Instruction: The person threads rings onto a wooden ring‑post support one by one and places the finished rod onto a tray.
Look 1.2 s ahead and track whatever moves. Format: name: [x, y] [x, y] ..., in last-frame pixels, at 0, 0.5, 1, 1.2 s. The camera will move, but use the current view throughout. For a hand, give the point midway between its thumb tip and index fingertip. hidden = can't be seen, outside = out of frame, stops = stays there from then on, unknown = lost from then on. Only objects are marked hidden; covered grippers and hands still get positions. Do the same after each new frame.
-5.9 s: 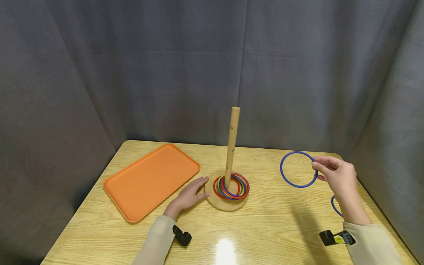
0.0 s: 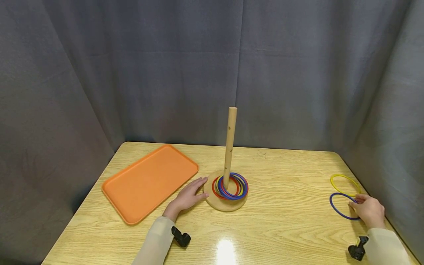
blue plastic ring: [346, 206] [341, 208] [337, 205] [331, 196]
right hand: [347, 195] [344, 199] [342, 194] [336, 189]

